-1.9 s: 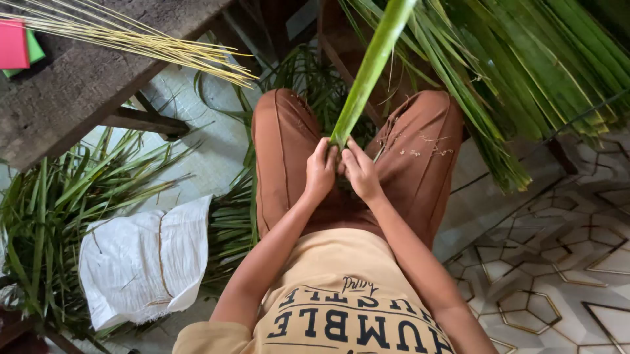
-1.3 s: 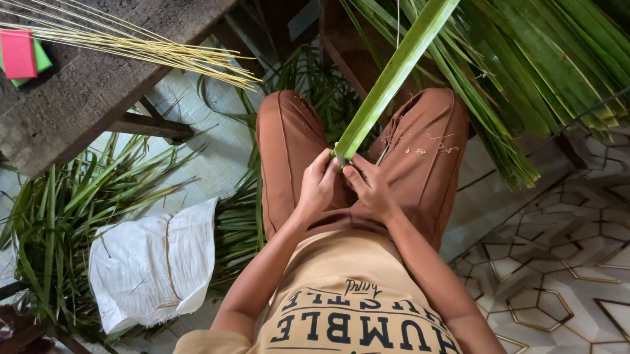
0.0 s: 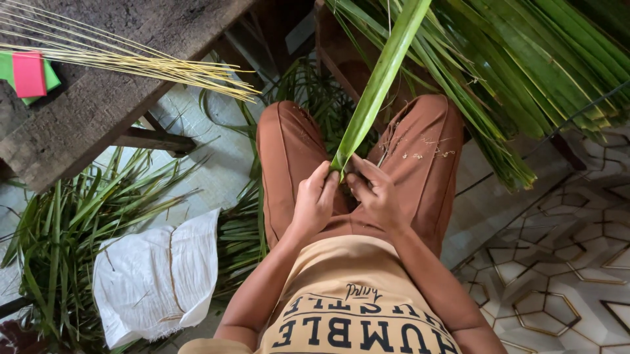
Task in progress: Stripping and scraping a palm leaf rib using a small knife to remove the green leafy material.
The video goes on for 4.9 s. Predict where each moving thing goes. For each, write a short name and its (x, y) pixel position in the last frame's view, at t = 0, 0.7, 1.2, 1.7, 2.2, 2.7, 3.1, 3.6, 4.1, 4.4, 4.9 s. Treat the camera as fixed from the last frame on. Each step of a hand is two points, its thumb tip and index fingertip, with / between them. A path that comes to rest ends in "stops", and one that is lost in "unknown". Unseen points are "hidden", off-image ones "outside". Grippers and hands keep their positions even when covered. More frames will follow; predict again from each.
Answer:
green palm leaf with rib: (384, 79) (387, 89) (402, 78) (410, 88) (399, 94) (423, 97) (417, 87) (399, 105) (389, 91) (384, 111) (392, 108)
small blue-handled knife: hidden (381, 181) (376, 202) (382, 189) (375, 193) (368, 197) (363, 201) (377, 183) (358, 198) (370, 195) (361, 201)
left hand: (334, 176)/(338, 183) (337, 191)/(339, 196) (349, 179)/(347, 156) (329, 196)/(328, 169) (356, 224)/(350, 140) (308, 281)/(354, 180) (356, 162)/(357, 137) (329, 191)/(334, 174) (346, 169)/(346, 138) (340, 184)/(348, 161) (360, 189)/(351, 141)
right hand: (351, 175)/(348, 152) (372, 154)/(374, 127) (362, 167)/(364, 143) (378, 154)/(380, 128) (369, 159)/(376, 135) (367, 162)/(381, 139) (359, 164)/(369, 140) (373, 153)/(380, 126) (351, 171)/(357, 145) (368, 158)/(376, 132) (359, 172)/(367, 145)

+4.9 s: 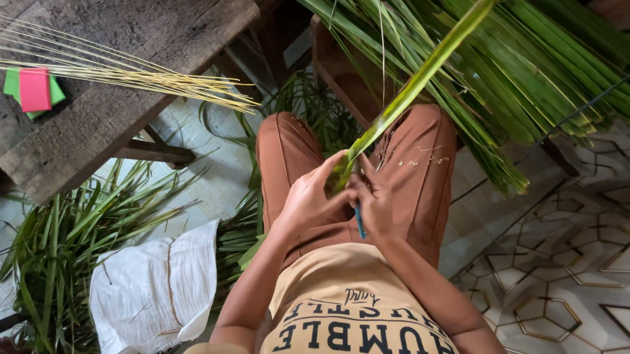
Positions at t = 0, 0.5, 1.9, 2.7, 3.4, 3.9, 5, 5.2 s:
green palm leaf with rib: (386, 118) (372, 140) (370, 147) (363, 164) (361, 168) (351, 162) (344, 166) (341, 164)
small blue-handled knife: (358, 208) (369, 199) (365, 210) (370, 207) (376, 208) (372, 204) hidden hidden
left hand: (357, 196)/(347, 150) (329, 197)/(334, 175) (352, 179)/(356, 155) (352, 179)/(360, 159) (362, 173)/(369, 156) (363, 168)/(366, 161) (342, 154)/(341, 145) (357, 170)/(346, 146)
right hand: (355, 180)/(362, 153) (367, 167)/(375, 142) (361, 176)/(369, 152) (367, 176)/(379, 149) (373, 176)/(385, 146) (366, 179)/(372, 151) (363, 167)/(369, 133) (372, 160)/(375, 129)

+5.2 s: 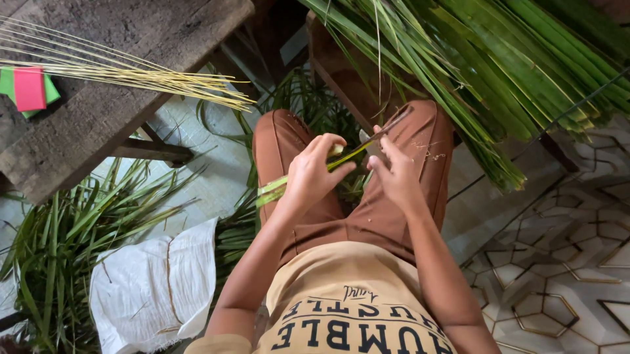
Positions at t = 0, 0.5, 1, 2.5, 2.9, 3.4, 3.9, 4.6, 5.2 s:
green palm leaf with rib: (340, 160) (285, 155) (295, 164) (350, 157) (357, 148) (358, 160) (356, 168) (358, 158) (340, 172)
small blue-handled knife: hidden (365, 159) (365, 194) (398, 188) (398, 194) (364, 200) (363, 199) (371, 205) (379, 188)
left hand: (355, 167)/(344, 143) (334, 145)/(323, 112) (346, 170)/(340, 113) (346, 145)/(362, 166) (352, 157)/(353, 159) (349, 169)/(351, 173) (344, 171)/(343, 183) (341, 177)/(350, 161) (322, 190)/(329, 174)
right hand: (371, 157)/(374, 125) (363, 171)/(359, 144) (355, 175)/(352, 142) (401, 163)/(395, 125) (394, 161)/(394, 122) (355, 186)/(350, 153) (352, 193)/(347, 166) (362, 181)/(360, 151) (374, 155)/(369, 123)

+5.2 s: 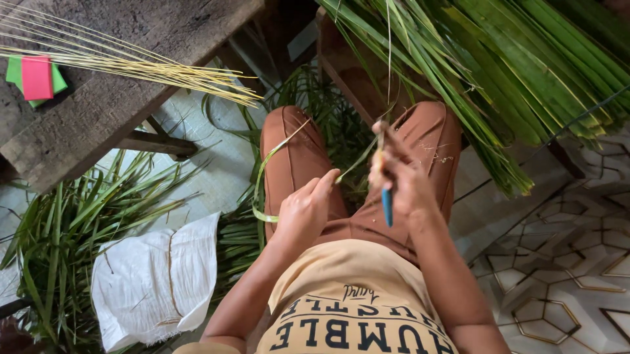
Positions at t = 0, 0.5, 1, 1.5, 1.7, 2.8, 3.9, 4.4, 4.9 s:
green palm leaf with rib: (346, 172) (351, 157) (355, 167) (353, 165) (352, 168) (344, 168) (340, 178) stops
small blue-handled knife: (386, 189) (372, 197) (392, 191) (368, 211) (373, 206) (368, 214) (398, 212) (370, 215) (381, 215)
left hand: (328, 189)/(335, 173) (342, 171)/(348, 156) (343, 184)/(349, 175) (343, 174)/(346, 185) (344, 176)/(347, 192) (333, 180)/(332, 179) (326, 184)/(330, 202) (332, 184)/(334, 196) (333, 188)/(336, 200)
right hand: (382, 155)/(378, 123) (362, 180)/(364, 145) (385, 162)/(383, 131) (358, 196)/(353, 163) (362, 191)/(357, 160) (356, 194)/(348, 164) (385, 181)/(378, 147) (359, 197)/(353, 164) (370, 192)/(364, 161)

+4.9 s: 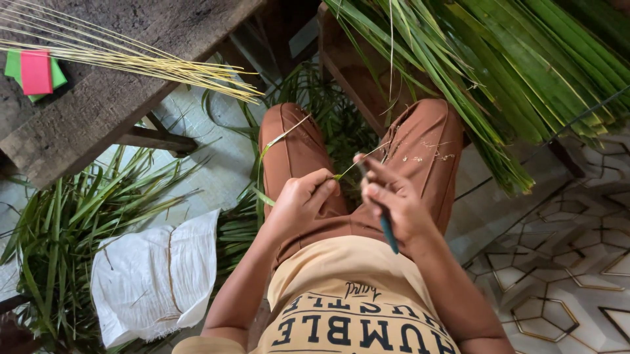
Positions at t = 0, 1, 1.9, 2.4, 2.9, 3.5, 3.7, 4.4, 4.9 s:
green palm leaf with rib: (345, 173) (346, 170) (352, 163) (365, 170) (371, 157) (377, 171) (376, 170) (373, 162) (370, 149)
small blue-handled knife: (381, 211) (406, 194) (383, 212) (394, 209) (375, 218) (372, 209) (374, 209) (391, 202) (376, 205)
left hand: (334, 184)/(336, 196) (331, 188)/(333, 183) (339, 179)/(345, 174) (336, 173)/(353, 170) (352, 174)/(356, 178) (351, 178)/(350, 191) (352, 174)/(349, 188) (352, 189)/(361, 173) (342, 175)/(351, 156)
right hand: (371, 189)/(364, 157) (402, 165)/(404, 132) (370, 190)/(369, 168) (388, 189)/(385, 152) (370, 199)/(368, 150) (361, 201)/(357, 174) (359, 198)/(356, 169) (384, 177)/(383, 146) (368, 186)/(365, 153)

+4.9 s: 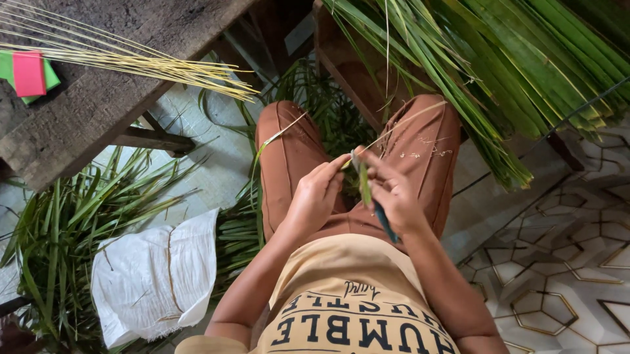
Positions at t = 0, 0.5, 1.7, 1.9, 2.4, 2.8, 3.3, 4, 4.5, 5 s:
green palm leaf with rib: (368, 148) (367, 155) (370, 153) (367, 156) (366, 152) (359, 167) (349, 155) (346, 123) (353, 121) (376, 148)
small blue-handled knife: (375, 205) (400, 195) (374, 216) (378, 215) (401, 208) (390, 208) (384, 160) (374, 171) (382, 206) (378, 203)
left hand: (340, 175)/(349, 156) (337, 183)/(348, 166) (342, 179)/(351, 157) (337, 179)/(349, 156) (339, 184)/(349, 172) (346, 187)/(350, 200) (347, 181)/(345, 171) (348, 158)/(341, 146) (356, 172)/(347, 161) (357, 176)/(352, 174)
right hand: (366, 185)/(363, 152) (393, 164)/(392, 130) (363, 193)/(358, 160) (365, 190)/(359, 159) (396, 173)/(388, 147) (378, 185)/(373, 155) (380, 167)/(389, 131) (369, 180)/(382, 142) (378, 186)/(374, 173) (367, 185)/(365, 147)

